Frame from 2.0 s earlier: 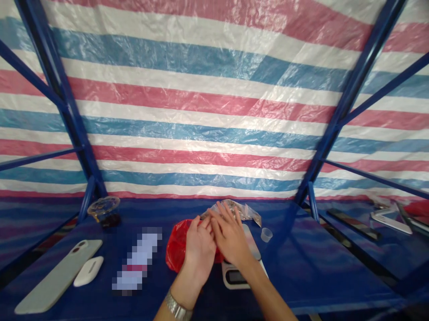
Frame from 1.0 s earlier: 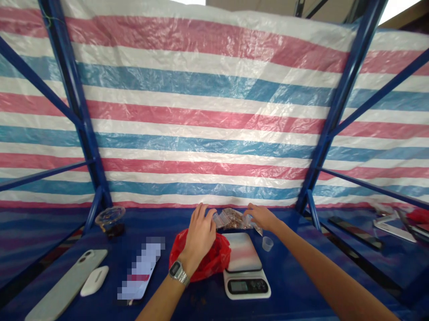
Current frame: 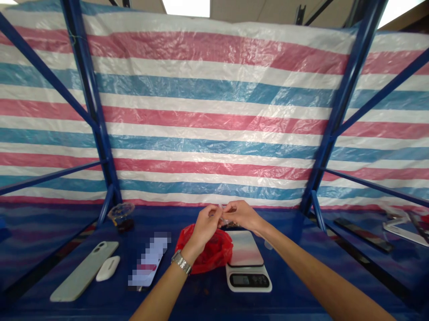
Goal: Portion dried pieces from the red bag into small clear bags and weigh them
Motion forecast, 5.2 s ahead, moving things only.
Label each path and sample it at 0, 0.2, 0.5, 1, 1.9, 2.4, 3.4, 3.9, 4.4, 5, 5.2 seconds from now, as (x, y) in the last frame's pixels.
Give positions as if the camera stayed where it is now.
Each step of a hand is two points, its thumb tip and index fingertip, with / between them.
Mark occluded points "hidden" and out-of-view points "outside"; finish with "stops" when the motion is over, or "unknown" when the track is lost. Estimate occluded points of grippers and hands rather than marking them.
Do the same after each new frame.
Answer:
red plastic bag: (208, 250) (208, 250) (208, 250) (208, 250) (202, 250) (199, 247) (208, 242) (210, 241) (210, 240) (206, 244) (206, 244)
small clear zip bag: (223, 218) (217, 222) (216, 223) (209, 224) (200, 234) (205, 234) (207, 223) (269, 225) (271, 227) (273, 229) (273, 229)
small clear zip bag: hidden hidden hidden hidden hidden hidden hidden hidden (242, 218) (220, 214) (216, 216)
left hand: (225, 206)/(223, 214) (219, 208)/(219, 217) (212, 220)/(209, 224) (201, 219)/(203, 222) (192, 249)/(185, 235) (189, 251)/(185, 228) (207, 237)/(207, 236) (201, 251)/(203, 237) (200, 244)/(203, 235) (220, 206)/(220, 210) (214, 208)/(213, 215)
right hand: (218, 216)/(223, 218) (216, 215)/(219, 219) (219, 215)/(223, 218) (214, 216)/(214, 215) (205, 231)/(196, 224) (210, 228)/(203, 223) (209, 219)/(204, 212) (269, 216)/(270, 216) (243, 211)/(247, 217) (212, 203)/(215, 197) (209, 207)/(213, 201)

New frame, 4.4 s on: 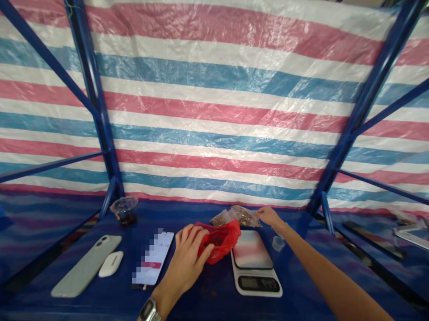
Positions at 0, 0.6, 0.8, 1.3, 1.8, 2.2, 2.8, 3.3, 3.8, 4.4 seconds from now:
red plastic bag: (218, 241) (215, 245) (215, 245) (215, 245) (215, 245) (215, 245) (215, 245) (212, 251) (213, 242) (215, 246)
small clear zip bag: (249, 218) (231, 214) (226, 216) (223, 218) (221, 217) (220, 215) (219, 216) (215, 237) (213, 227) (213, 230)
left hand: (207, 244)/(210, 234) (230, 205)/(229, 209) (223, 207)/(221, 214) (226, 210)/(223, 216) (221, 215)/(220, 220) (219, 216)/(218, 219) (213, 209)/(214, 214) (190, 231)/(199, 231) (207, 245)/(208, 244) (208, 248)/(207, 244)
right hand: (250, 211)/(255, 216) (221, 201)/(223, 195) (217, 206)/(220, 199) (218, 210)/(220, 204) (222, 214)/(218, 207) (227, 217)/(218, 207) (220, 205)/(221, 205) (213, 225)/(211, 221) (211, 221)/(210, 224) (209, 222)/(210, 223)

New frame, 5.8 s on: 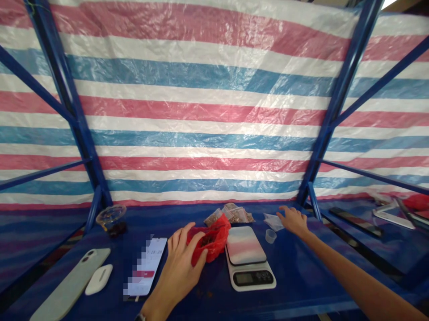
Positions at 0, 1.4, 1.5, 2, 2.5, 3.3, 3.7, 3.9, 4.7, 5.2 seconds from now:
red plastic bag: (212, 241) (204, 247) (204, 247) (204, 247) (204, 247) (204, 247) (204, 247) (204, 247) (205, 252) (205, 254)
small clear zip bag: hidden (209, 216) (207, 216) (210, 215) (210, 217) (211, 214) (210, 210) (212, 217) (210, 224) (209, 227)
left hand: (200, 249)/(204, 237) (213, 202)/(211, 211) (211, 204)/(207, 212) (210, 202)/(206, 211) (209, 209)/(208, 220) (206, 217)/(202, 221) (206, 208)/(205, 215) (208, 213)/(210, 220) (210, 239)/(209, 224) (214, 249)/(218, 228)
right hand: (279, 211)/(278, 209) (207, 214)/(208, 203) (204, 213)/(208, 204) (210, 205)/(211, 196) (207, 216)/(207, 206) (214, 208)/(212, 203) (217, 204)/(213, 200) (214, 206)/(214, 200) (205, 231)/(199, 210) (207, 226)/(199, 214)

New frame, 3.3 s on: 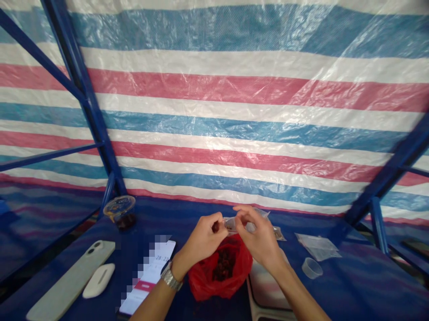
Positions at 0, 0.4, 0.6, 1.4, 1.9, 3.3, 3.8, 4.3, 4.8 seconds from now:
red plastic bag: (220, 269) (220, 269) (220, 269) (220, 272) (219, 274) (218, 275) (216, 277) (214, 277) (218, 275)
small clear zip bag: (231, 226) (230, 220) (233, 229) (230, 239) (229, 243) (230, 250) (232, 249) (216, 252) (223, 248)
left hand: (224, 228)/(219, 233) (226, 219)/(224, 227) (228, 225)/(229, 233) (227, 259)/(227, 235) (233, 275)/(239, 242) (216, 256)/(219, 239) (200, 260)/(211, 253) (198, 257)/(206, 242) (214, 246)/(217, 233)
right hand: (236, 219)/(233, 211) (240, 213)/(234, 206) (236, 214)/(235, 205) (222, 247)/(216, 218) (225, 242)/(215, 224) (228, 239)/(215, 229) (230, 237)/(218, 229) (219, 245)/(208, 248) (230, 243)/(217, 249)

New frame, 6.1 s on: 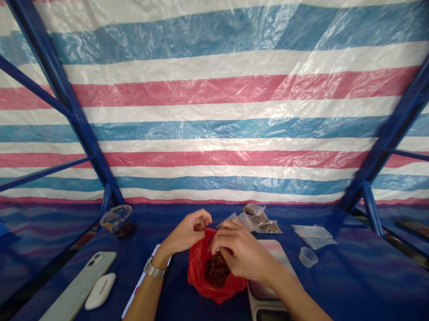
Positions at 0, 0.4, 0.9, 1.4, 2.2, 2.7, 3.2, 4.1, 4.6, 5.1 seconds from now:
red plastic bag: (214, 269) (216, 265) (218, 261) (218, 253) (219, 258) (218, 260) (222, 267) stops
small clear zip bag: (218, 250) (226, 247) (228, 237) (265, 211) (297, 232) stops
small clear zip bag: (254, 211) (254, 211) (254, 211) (254, 211) (254, 211) (254, 208) (220, 227) (218, 223) (222, 225) (224, 227)
left hand: (203, 236)/(209, 226) (196, 226)/(203, 218) (206, 225)/(207, 215) (201, 229)/(211, 225) (204, 218)/(209, 216) (209, 221)/(214, 223) (226, 225)/(222, 231) (227, 223)/(227, 227) (222, 226)/(219, 231) (217, 224)/(219, 225)
right hand: (226, 249)/(216, 258) (234, 252)/(225, 256) (234, 233)/(222, 235) (275, 203)/(269, 195) (270, 211)/(263, 208) (256, 203)/(255, 199) (223, 228)/(220, 215) (224, 226)/(224, 210) (228, 217)/(229, 207) (230, 216)/(230, 209)

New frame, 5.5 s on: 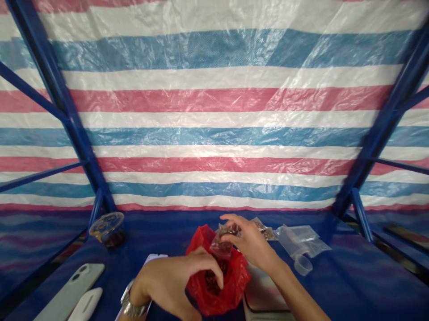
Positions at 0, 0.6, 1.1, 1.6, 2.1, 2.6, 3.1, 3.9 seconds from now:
red plastic bag: (218, 275) (218, 258) (213, 267) (213, 269) (213, 272) (215, 270) (215, 264) (215, 262)
small clear zip bag: (226, 238) (225, 238) (220, 243) (221, 245) (218, 248) (222, 238) (308, 239) (307, 242)
left hand: (202, 306)/(219, 276) (220, 262)/(215, 253) (217, 244)/(211, 240) (213, 253)/(214, 250) (220, 263)/(223, 250) (221, 262)/(221, 244) (214, 238)/(215, 231) (209, 227)/(208, 231)
right hand: (224, 235)/(219, 219) (226, 230)/(217, 221) (220, 234)/(213, 225) (222, 234)/(213, 226) (217, 238)/(211, 237) (228, 223)/(225, 218) (312, 228)/(305, 218) (287, 210)/(291, 210)

